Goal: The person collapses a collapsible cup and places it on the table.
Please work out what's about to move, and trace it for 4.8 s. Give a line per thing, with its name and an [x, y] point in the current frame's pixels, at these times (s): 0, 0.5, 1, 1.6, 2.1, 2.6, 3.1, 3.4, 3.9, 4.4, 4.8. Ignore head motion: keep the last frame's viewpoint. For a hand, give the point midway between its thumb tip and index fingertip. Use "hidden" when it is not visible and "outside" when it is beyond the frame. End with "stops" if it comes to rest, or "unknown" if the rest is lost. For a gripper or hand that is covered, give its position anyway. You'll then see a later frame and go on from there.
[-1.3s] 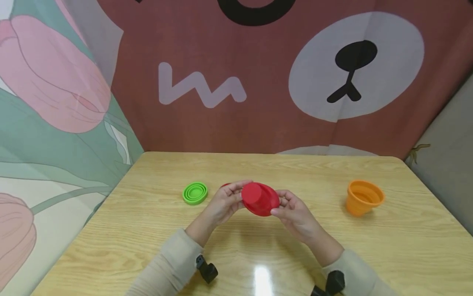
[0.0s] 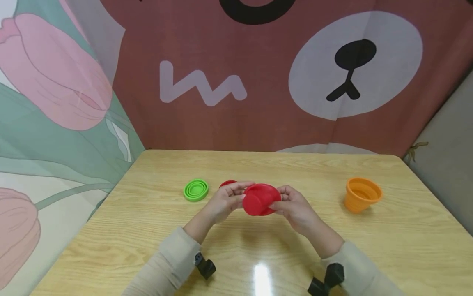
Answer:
red collapsible cup: [261, 200] [261, 199] [259, 200] [263, 200] [264, 200] [264, 201] [265, 205] [266, 212] [267, 217] [268, 216] [265, 213]
left hand: [253, 191] [254, 191] [250, 192] [256, 191] [257, 192] [257, 191] [261, 194] [264, 201] [265, 208] [265, 208] [260, 208]
right hand: [273, 199] [277, 194] [272, 195] [275, 197] [277, 198] [278, 198] [275, 200] [275, 210] [275, 216] [275, 216] [273, 206]

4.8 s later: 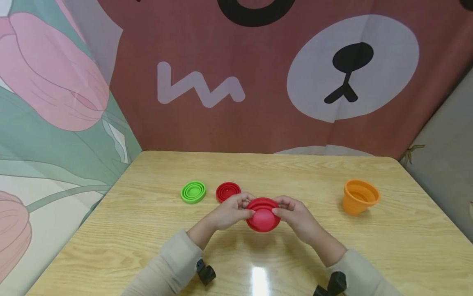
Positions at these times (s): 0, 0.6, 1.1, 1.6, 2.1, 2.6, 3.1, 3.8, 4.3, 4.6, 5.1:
red collapsible cup: [263, 215] [263, 211] [263, 211] [261, 209] [261, 205] [262, 209] [261, 206] [260, 208] [262, 208] stops
left hand: [258, 210] [257, 206] [258, 206] [259, 202] [256, 198] [258, 202] [259, 200] [257, 201] [258, 202] [261, 203] [264, 203]

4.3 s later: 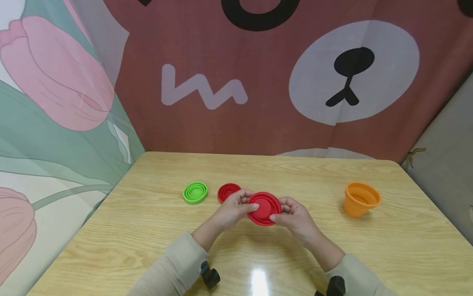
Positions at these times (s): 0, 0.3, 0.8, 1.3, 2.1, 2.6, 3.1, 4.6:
red collapsible cup: [264, 209] [267, 212] [268, 211] [269, 211] [271, 205] [269, 202] [269, 199] [267, 198]
left hand: [260, 203] [263, 204] [265, 204] [264, 204] [264, 202] [262, 201] [263, 200] [264, 191]
right hand: [273, 212] [277, 213] [279, 211] [279, 211] [282, 207] [279, 203] [279, 200] [292, 194]

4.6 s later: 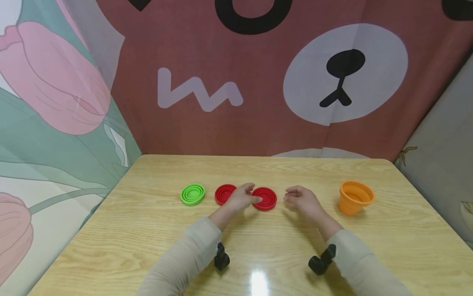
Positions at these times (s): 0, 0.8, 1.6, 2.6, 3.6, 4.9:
left hand: [260, 192] [277, 187] [301, 188] [327, 198] [346, 199] [339, 194]
right hand: [288, 193] [312, 185] [347, 183] [373, 190] [367, 199] [360, 197]

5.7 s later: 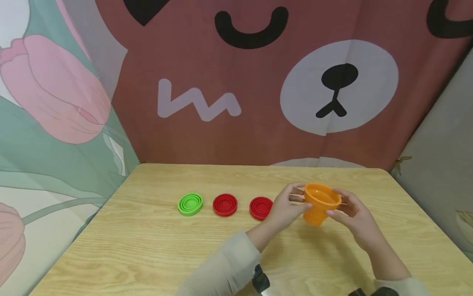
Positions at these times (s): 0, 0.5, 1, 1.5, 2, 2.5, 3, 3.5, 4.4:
orange collapsible cup: [320, 204] [304, 209] [288, 216] [275, 224] [268, 227] [266, 239] [265, 240] [264, 235] [262, 224]
left hand: [311, 195] [296, 197] [279, 202] [268, 208] [260, 213] [260, 225] [259, 228] [255, 226] [257, 218]
right hand: [332, 201] [318, 203] [302, 208] [289, 213] [282, 219] [280, 229] [280, 231] [277, 228] [274, 220]

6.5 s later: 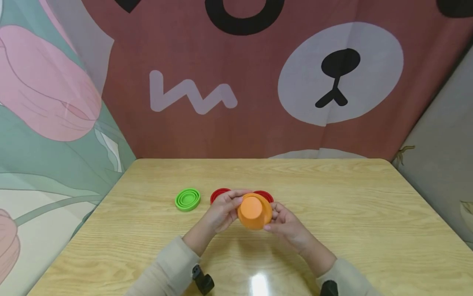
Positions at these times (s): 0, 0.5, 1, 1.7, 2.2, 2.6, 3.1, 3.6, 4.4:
orange collapsible cup: [255, 211] [256, 207] [256, 207] [258, 205] [257, 204] [255, 208] [255, 220] [255, 227] [256, 221]
left hand: [249, 196] [247, 196] [246, 199] [248, 197] [247, 196] [246, 196] [252, 209] [253, 218] [253, 216]
right hand: [267, 218] [269, 215] [267, 210] [269, 207] [271, 205] [269, 203] [266, 210] [265, 218] [264, 214]

